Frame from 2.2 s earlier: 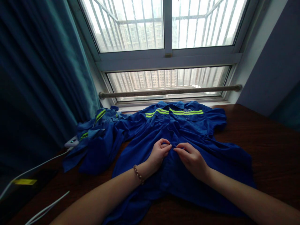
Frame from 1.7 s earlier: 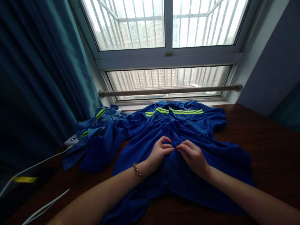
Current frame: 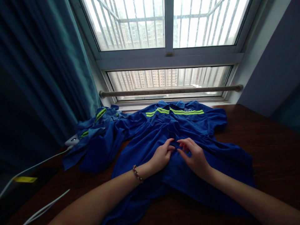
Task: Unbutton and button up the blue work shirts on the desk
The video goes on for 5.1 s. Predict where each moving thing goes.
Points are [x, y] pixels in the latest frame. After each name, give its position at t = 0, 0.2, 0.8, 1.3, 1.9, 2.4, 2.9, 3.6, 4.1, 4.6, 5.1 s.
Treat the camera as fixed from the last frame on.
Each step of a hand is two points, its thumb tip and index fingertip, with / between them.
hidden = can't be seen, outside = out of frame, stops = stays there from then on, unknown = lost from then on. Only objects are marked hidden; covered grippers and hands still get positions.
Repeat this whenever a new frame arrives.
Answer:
left hand: [172, 151]/[176, 140] [171, 153]/[173, 136] [176, 154]/[172, 136] [188, 178]/[195, 172] [184, 181]/[185, 175] [183, 169]/[186, 167] [182, 158]/[179, 155] [180, 154]/[177, 155] [178, 153]/[176, 149] [177, 154]/[175, 151] [177, 149]/[175, 151]
right hand: [179, 153]/[175, 147] [173, 176]/[168, 157] [181, 147]/[180, 149] [187, 136]/[187, 138] [190, 133]/[186, 137] [183, 142]/[185, 141] [183, 142]/[184, 143] [181, 145]/[181, 147] [179, 149]/[178, 148] [178, 153]/[179, 151] [180, 161]/[172, 161]

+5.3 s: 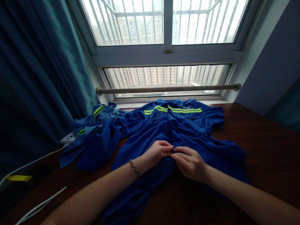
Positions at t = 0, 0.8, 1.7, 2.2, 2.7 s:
left hand: [174, 147]/[172, 148] [174, 146]/[172, 147] [174, 149]/[169, 146] [174, 152]/[173, 148] [176, 154]/[172, 157]
right hand: [178, 161]/[169, 160] [177, 150]/[176, 148] [177, 148]/[175, 148] [176, 150]/[178, 156] [178, 152]/[179, 158]

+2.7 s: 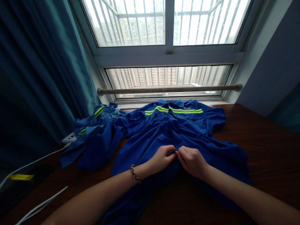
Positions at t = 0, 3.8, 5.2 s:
blue work shirt with reflective stripes: [175, 143] [196, 170] [188, 154]
left hand: [177, 155]/[173, 158] [139, 195]/[145, 178] [164, 122]/[154, 118]
right hand: [179, 153]/[180, 159] [266, 170]/[252, 157] [236, 115]/[239, 114]

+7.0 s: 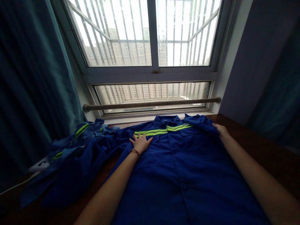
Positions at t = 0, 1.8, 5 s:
left hand: [153, 137]/[145, 134] [153, 137]/[145, 134] [145, 131]/[146, 130]
right hand: [211, 125]/[210, 123] [216, 120]/[213, 117] unknown

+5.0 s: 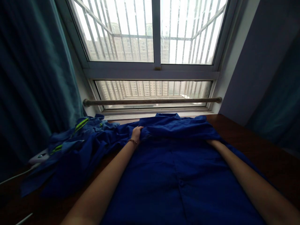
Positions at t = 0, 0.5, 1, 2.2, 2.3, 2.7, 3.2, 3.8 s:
left hand: [144, 128]/[145, 127] [146, 134]/[145, 137] [155, 133]/[154, 126] [101, 123]/[99, 124] [113, 113]/[114, 117] [146, 121]/[148, 118] [127, 135]/[126, 133] [147, 133]/[142, 129]

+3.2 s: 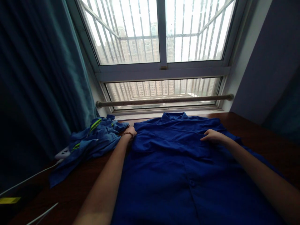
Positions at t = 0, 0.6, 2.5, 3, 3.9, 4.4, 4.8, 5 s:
blue work shirt with reflective stripes: [187, 167] [186, 167] [185, 165] [184, 161] [191, 170] [191, 180] [189, 179] [192, 185]
left hand: [137, 134]/[135, 132] [156, 132]/[151, 129] [151, 130]/[146, 127] [148, 124]/[147, 124] [139, 145]/[138, 139] [134, 166]/[136, 156] unknown
right hand: [200, 141]/[203, 139] [212, 132]/[212, 132] [211, 129]/[212, 127] [212, 122]/[215, 122] [254, 151]/[251, 144] [262, 173]/[254, 151] outside outside/[295, 182]

